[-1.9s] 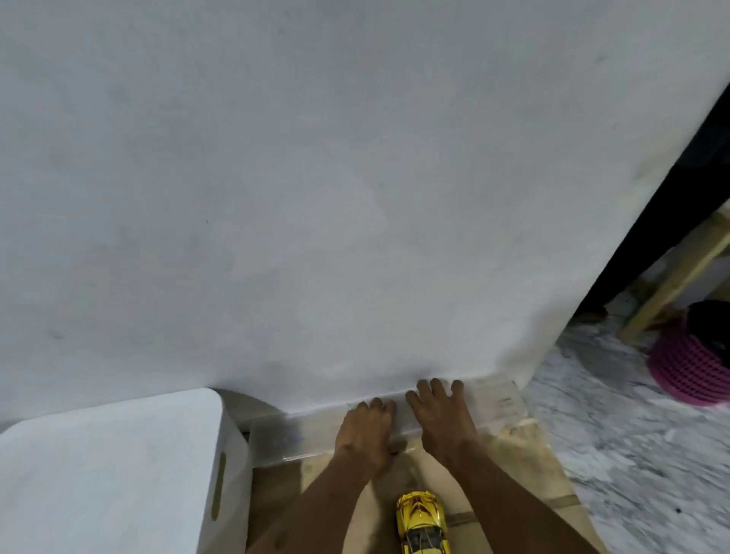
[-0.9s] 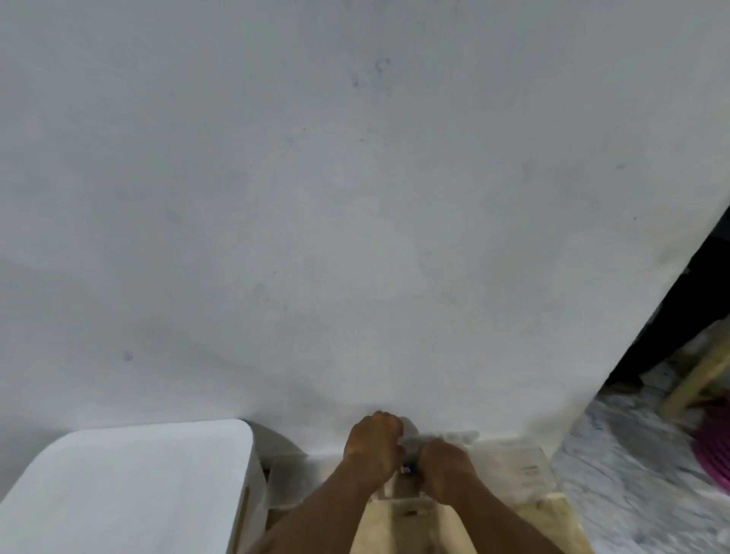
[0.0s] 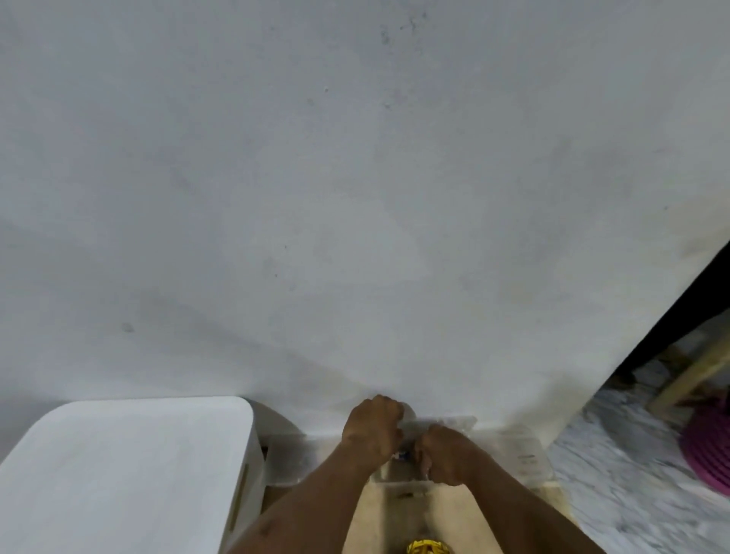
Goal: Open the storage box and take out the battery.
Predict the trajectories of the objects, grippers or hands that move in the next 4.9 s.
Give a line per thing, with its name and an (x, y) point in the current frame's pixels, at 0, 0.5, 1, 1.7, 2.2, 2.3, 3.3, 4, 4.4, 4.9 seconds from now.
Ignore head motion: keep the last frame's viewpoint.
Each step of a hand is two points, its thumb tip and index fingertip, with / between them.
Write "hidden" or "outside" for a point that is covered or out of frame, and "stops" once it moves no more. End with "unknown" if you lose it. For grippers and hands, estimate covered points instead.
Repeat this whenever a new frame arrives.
blue and white batteries: (401, 456) hidden hidden (435, 457) (431, 471) (428, 461) (440, 481) (444, 494) outside outside
clear plastic storage box lid: (424, 426) (424, 424) (425, 424) (426, 430) (425, 430) (424, 432) (420, 451) (420, 455) stops
left hand: (399, 426)/(400, 411) (396, 425)/(399, 414) (401, 422)/(400, 407) (398, 426)/(397, 413) (398, 431)/(397, 413) (398, 432)/(396, 413) (390, 472)/(396, 450) (379, 476)/(397, 451) (370, 511)/(383, 477) outside/(354, 527)
right hand: (425, 464)/(420, 457) (405, 463)/(408, 459) (411, 464)/(416, 457) (443, 462)/(445, 445) (437, 461)/(440, 439) (434, 462)/(437, 440) (447, 492)/(441, 447) (460, 488)/(444, 442) (473, 540)/outside outside

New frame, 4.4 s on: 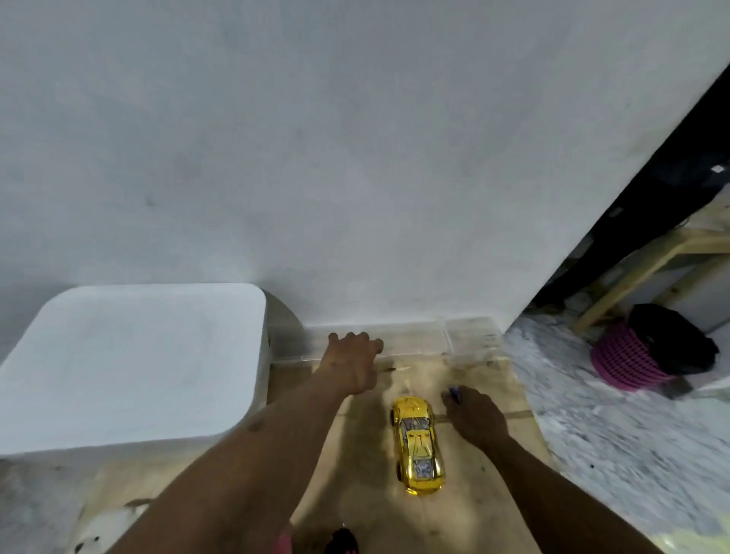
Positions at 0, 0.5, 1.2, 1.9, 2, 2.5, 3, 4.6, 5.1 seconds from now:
blue and white batteries: (454, 394) (460, 427) (457, 444) (448, 446) stops
clear-handled screwdriver: hidden hidden hidden hidden hidden hidden hidden (304, 353) (345, 352)
clear plastic storage box lid: (306, 342) (306, 342) (306, 342) (306, 342) (306, 342) (306, 342) (319, 340) (326, 316) (328, 336)
left hand: (368, 369)/(376, 348) (347, 409)/(355, 381) (345, 421)/(354, 391) (339, 423)/(346, 392) (329, 419)/(335, 391) (304, 360)/(309, 346) (308, 352)/(307, 340) (296, 316)/(300, 305) (297, 342)/(306, 331)
right hand: (445, 389)/(450, 402) (459, 432)/(461, 429) (451, 447)/(457, 427) (447, 471)/(444, 441) (453, 453)/(449, 427) (358, 365)/(350, 347) (340, 353)/(329, 333) (314, 352)/(311, 344) (355, 352)/(353, 346)

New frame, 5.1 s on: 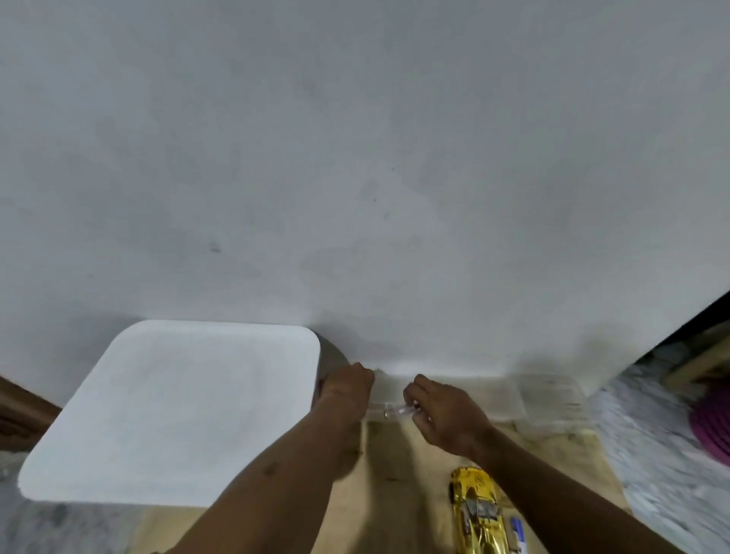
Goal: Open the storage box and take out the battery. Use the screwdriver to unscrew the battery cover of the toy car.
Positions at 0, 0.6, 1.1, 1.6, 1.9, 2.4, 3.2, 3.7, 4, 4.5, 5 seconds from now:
gold toy car: (479, 516) (479, 516) (479, 516) (486, 551) (478, 545) (448, 535) (411, 487) (411, 485) (413, 484) (414, 485) (405, 467)
clear-handled screwdriver: (401, 411) (392, 409) (467, 453) (546, 496) (554, 498) (534, 484) (464, 428) (439, 409) (439, 406) (437, 406) (436, 399)
left hand: (349, 392)/(359, 379) (353, 402)/(357, 384) (395, 474)/(394, 443) (507, 539)/(502, 486) (521, 552)/(511, 496) (468, 543)/(485, 520) (423, 483)/(436, 472) (400, 480)/(421, 460) (396, 478)/(415, 459) (397, 482)/(416, 458) (389, 468)/(408, 439)
right hand: (413, 413)/(410, 405) (397, 416)/(388, 392) (465, 455)/(466, 444) (535, 479)/(533, 448) (541, 477)/(540, 449) (525, 465)/(526, 439) (467, 401)/(471, 370) (443, 382)/(448, 347) (441, 381)/(449, 344) (445, 383)/(450, 339) (444, 379)/(449, 332)

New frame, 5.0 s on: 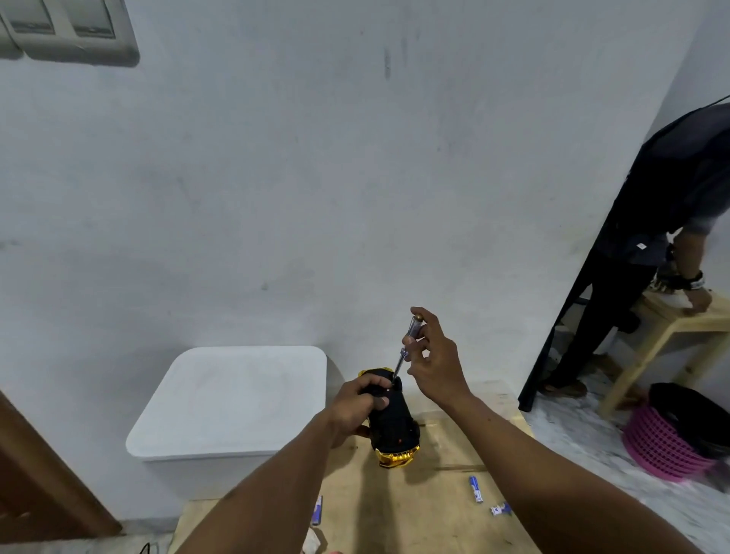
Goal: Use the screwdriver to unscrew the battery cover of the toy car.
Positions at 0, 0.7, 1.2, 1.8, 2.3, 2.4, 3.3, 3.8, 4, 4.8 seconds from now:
right hand: (408, 340)/(408, 312) (402, 342)/(401, 313) (396, 343)/(396, 317) (397, 339)/(399, 315) (397, 338)/(399, 314) (397, 340)/(399, 315) (400, 341)/(402, 314) (395, 342)/(398, 315) stops

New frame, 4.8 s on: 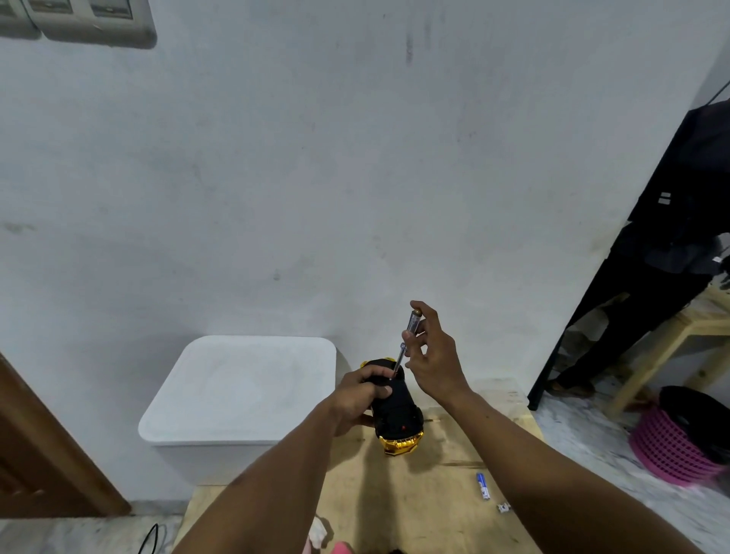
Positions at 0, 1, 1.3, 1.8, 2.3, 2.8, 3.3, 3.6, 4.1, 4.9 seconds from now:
clear-handled screwdriver: (405, 344) (400, 344) (397, 344) (391, 346) (394, 341) (384, 338) (381, 345) (380, 340) stops
left hand: (387, 394)/(396, 377) (386, 393)/(394, 376) (382, 395)/(392, 378) (380, 397)/(388, 381) (381, 392)/(388, 377) (380, 389)/(387, 374) (374, 396)/(382, 380) (377, 393)/(385, 377) (372, 394)/(381, 376) (373, 390)/(379, 374)
right hand: (405, 331)/(409, 305) (401, 330)/(405, 304) (403, 334)/(404, 298) (395, 335)/(388, 308) (399, 331)/(398, 299) (381, 328)/(382, 302) (376, 328)/(380, 308) (372, 326)/(376, 302) stops

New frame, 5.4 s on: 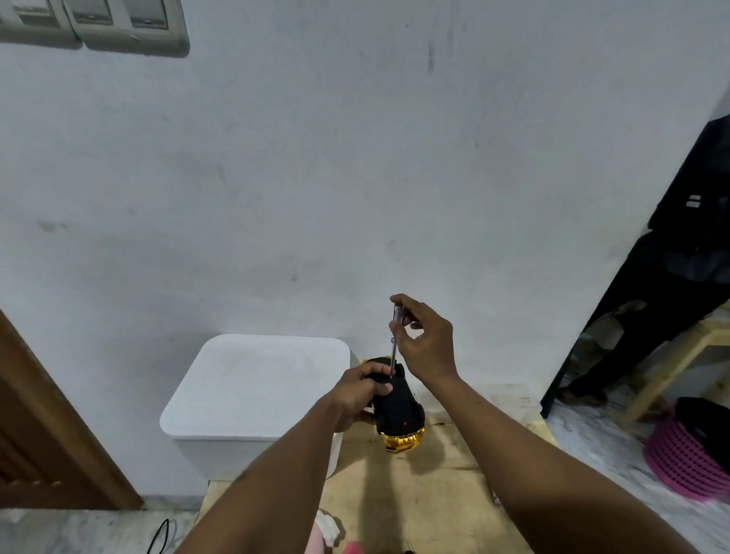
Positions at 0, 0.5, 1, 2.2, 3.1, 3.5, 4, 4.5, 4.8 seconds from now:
gold toy car: (398, 406) (394, 403) (398, 404) (397, 407) (402, 410) (404, 410) (399, 409) (412, 438) (406, 449)
clear-handled screwdriver: (395, 339) (393, 340) (395, 338) (398, 340) (405, 343) (404, 343) (409, 336) (449, 491) (452, 499)
left hand: (387, 391)/(394, 376) (385, 390)/(391, 374) (388, 392)/(393, 377) (387, 392)/(391, 378) (393, 396)/(397, 382) (395, 396)/(401, 382) (391, 396)/(396, 382) (407, 424)/(413, 409) (401, 435)/(403, 411)
right hand: (394, 325)/(392, 300) (391, 322)/(400, 306) (397, 319)/(397, 301) (390, 328)/(404, 305) (405, 328)/(407, 305) (403, 330)/(404, 296) (409, 329)/(423, 301) (442, 468)/(441, 450) (438, 470)/(439, 454)

